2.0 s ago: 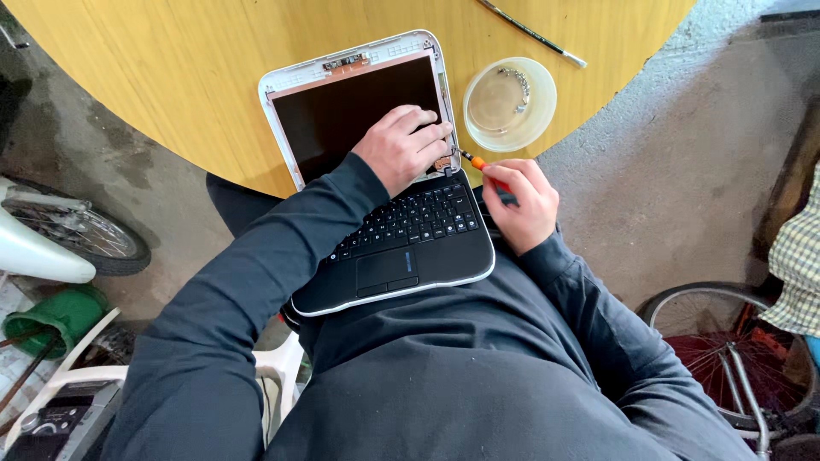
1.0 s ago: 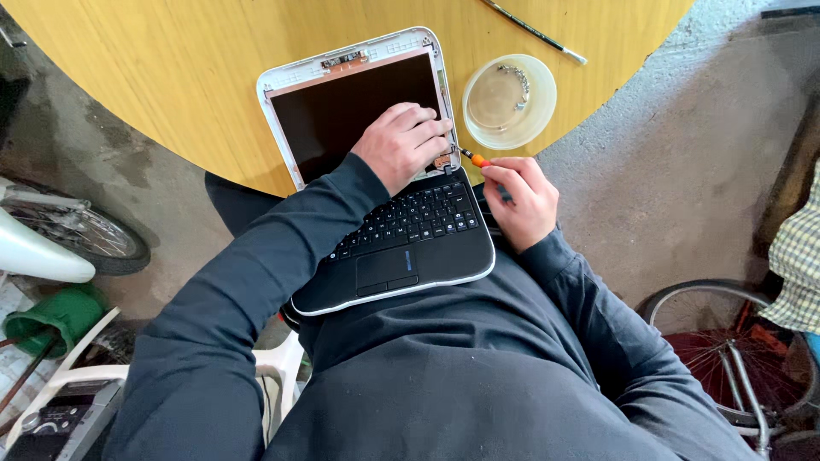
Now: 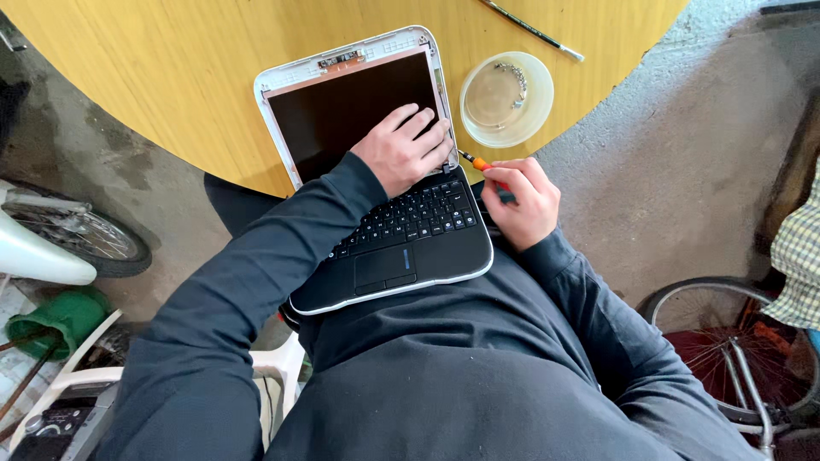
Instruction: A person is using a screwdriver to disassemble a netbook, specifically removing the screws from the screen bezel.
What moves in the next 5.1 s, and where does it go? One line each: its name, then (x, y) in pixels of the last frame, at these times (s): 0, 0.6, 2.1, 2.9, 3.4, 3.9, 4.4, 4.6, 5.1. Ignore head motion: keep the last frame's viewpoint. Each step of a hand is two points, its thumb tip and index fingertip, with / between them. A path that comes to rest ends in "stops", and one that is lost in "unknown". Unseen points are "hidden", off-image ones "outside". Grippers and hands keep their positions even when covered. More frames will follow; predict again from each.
orange and red screwdriver: (488, 170) (490, 174) (471, 156) (463, 152) (459, 149) stops
right hand: (490, 174)/(485, 174) (487, 177)/(487, 171) (484, 164)/(469, 161) (468, 149)/(468, 147) (463, 147)/(481, 151) (470, 144)/(489, 152) (470, 151)/(479, 147) (459, 150)/(481, 154) (461, 147)/(482, 152)

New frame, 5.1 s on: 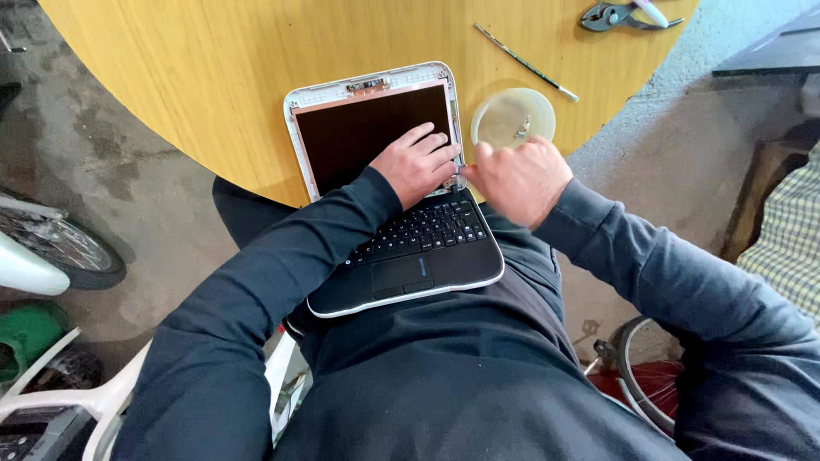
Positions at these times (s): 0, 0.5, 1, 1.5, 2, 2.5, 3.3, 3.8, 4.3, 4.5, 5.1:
orange and red screwdriver: (470, 166) (471, 165) (467, 170) (472, 168) (469, 167) (466, 165) (564, 156) (549, 124) (548, 125) (548, 121) (543, 119)
left hand: (457, 166)/(447, 166) (456, 164)/(447, 165) (457, 165)/(449, 165) (457, 166)/(449, 165) (458, 165)/(449, 164) (458, 165)/(448, 165) (456, 174)/(456, 165) (442, 178)/(442, 167) (367, 194)/(343, 206) (331, 193)/(294, 223) (314, 194)/(273, 227)
right hand: (473, 165)/(492, 171) (475, 164)/(493, 168) (470, 167)/(487, 170) (477, 166)/(487, 164) (477, 168)/(478, 174) (470, 173)/(479, 173) (557, 158)/(567, 141) (546, 123)/(551, 113) (548, 125)/(549, 117) (548, 123)/(550, 115) (542, 120)/(544, 112)

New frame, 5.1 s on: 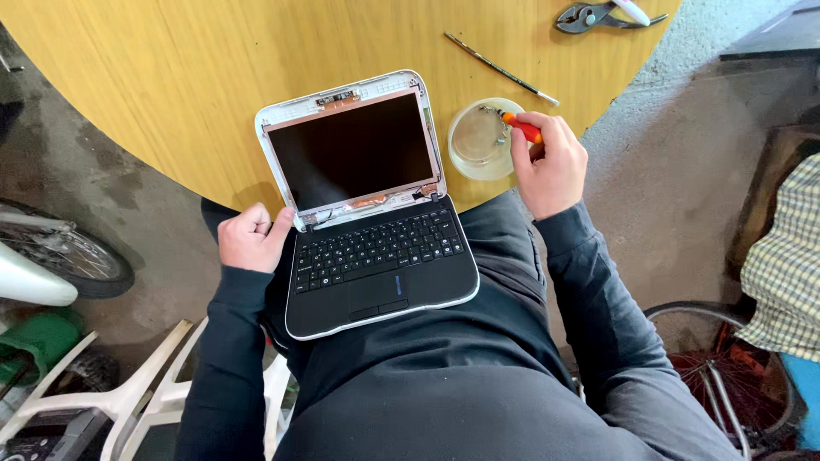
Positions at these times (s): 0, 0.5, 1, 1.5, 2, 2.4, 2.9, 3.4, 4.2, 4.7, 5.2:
orange and red screwdriver: (520, 125) (542, 128) (541, 133) (486, 93) (468, 66) (464, 69) (463, 66) (463, 67) (470, 64) (475, 63) (453, 76)
left hand: (294, 208)/(253, 243) (301, 206)/(261, 238) (312, 203)/(271, 230) (372, 155)/(344, 165) (422, 107)/(406, 76) (422, 107)/(404, 83) (417, 118)/(408, 92) (413, 122)/(408, 93) (421, 124)/(415, 90) (422, 133)/(417, 90) (420, 137)/(417, 93)
right hand: (519, 126)/(520, 118) (558, 125)/(549, 118) (564, 127)/(550, 125) (501, 101)/(490, 80) (491, 68)/(471, 62) (485, 72)/(465, 66) (485, 70)/(466, 66) (484, 68)/(464, 65) (489, 66)/(469, 63) (493, 66)/(475, 61) (473, 77)/(456, 76)

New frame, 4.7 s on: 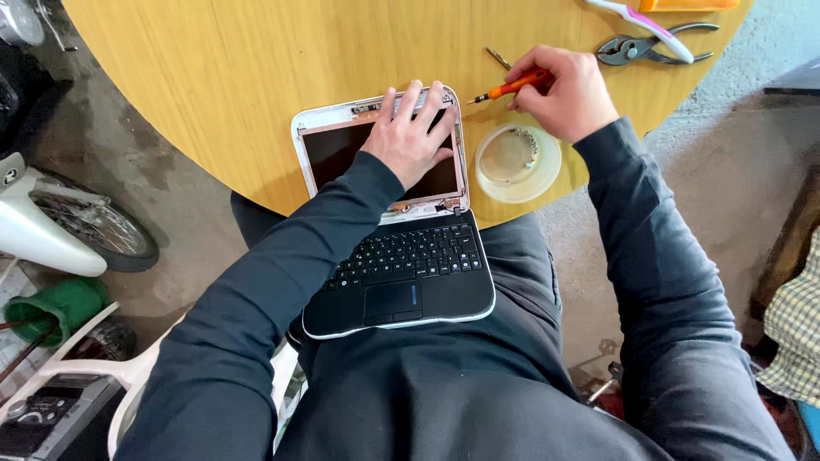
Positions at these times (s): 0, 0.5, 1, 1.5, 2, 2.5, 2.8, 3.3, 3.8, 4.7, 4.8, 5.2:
orange and red screwdriver: (510, 87) (487, 98) (476, 100) hidden hidden hidden hidden hidden hidden hidden hidden hidden
left hand: (450, 149)/(450, 107) (448, 153)/(449, 110) (448, 153)/(450, 108) (449, 152)/(449, 109) (454, 154)/(455, 106) (456, 159)/(456, 114) (459, 159)/(456, 115) (457, 160)/(456, 114) (458, 168)/(456, 118) (461, 168)/(456, 118) stops
right hand: (528, 91)/(511, 84) (506, 101)/(489, 98) (501, 102)/(483, 98) (448, 109)/(480, 96) (451, 104)/(499, 107) (469, 106)/(478, 104) (476, 108)/(487, 110) (472, 109)/(477, 100) (465, 110)/(474, 107) (477, 112)/(474, 119) (478, 113)/(475, 118) (478, 111)/(479, 114)

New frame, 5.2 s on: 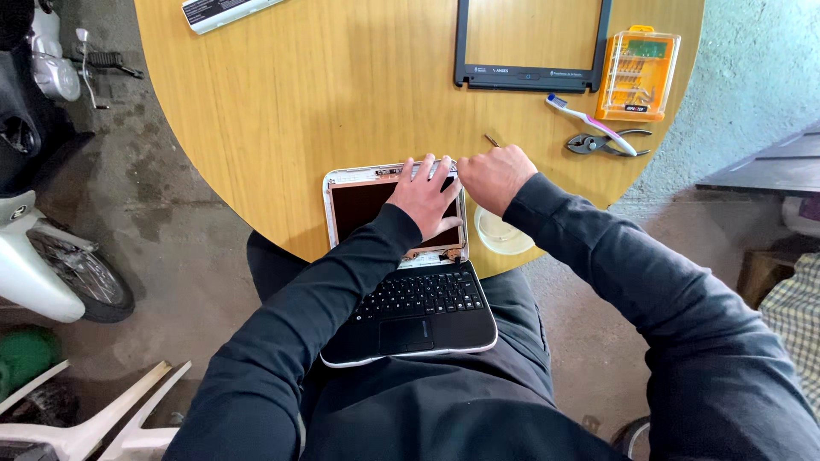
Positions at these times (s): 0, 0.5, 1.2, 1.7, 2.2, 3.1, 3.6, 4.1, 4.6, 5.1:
orange and red screwdriver: hidden (470, 172) (552, 225) (536, 199) (561, 214) (537, 211) (542, 215) (528, 206) (543, 213) (535, 218)
left hand: (462, 222)/(457, 180) (455, 221)/(453, 179) (452, 212)/(455, 176) (453, 214)/(454, 177) (455, 211)/(454, 176) (454, 209)/(453, 174) (455, 212)/(455, 174) (456, 212)/(455, 175) (457, 214)/(456, 174) (417, 188)/(415, 157)
right hand: (475, 176)/(476, 178) (478, 170)/(490, 170) (548, 225)/(552, 213) (533, 197)/(536, 189) (556, 213)/(561, 205) (531, 211)/(536, 204) (537, 214)/(540, 208) (524, 207)/(526, 200) (540, 213)/(542, 205) (542, 219)/(539, 216)

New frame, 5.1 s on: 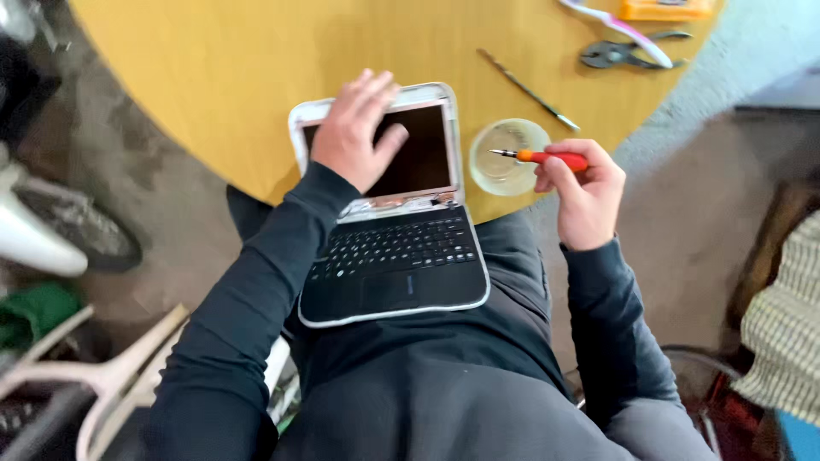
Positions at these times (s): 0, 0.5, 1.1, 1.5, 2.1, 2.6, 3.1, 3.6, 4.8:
orange and red screwdriver: (541, 158) (385, 171) (355, 175) (353, 178) (343, 183) (340, 183) (346, 180) (352, 174) (313, 193)
left hand: (401, 126)/(397, 87) (315, 192)/(317, 183) (346, 204)/(341, 193) (349, 202)/(344, 188) (348, 202)/(344, 187) (346, 202)/(344, 189) (332, 199)/(338, 189) (336, 196)/(340, 188) (342, 199)/(343, 188)
right hand: (549, 158)/(546, 154) (393, 176)/(385, 165) (364, 178)/(355, 170) (361, 181)/(351, 174) (353, 184)/(342, 179) (347, 182)/(337, 178) (355, 178)/(344, 172) (362, 177)/(350, 169) (327, 185)/(315, 192)

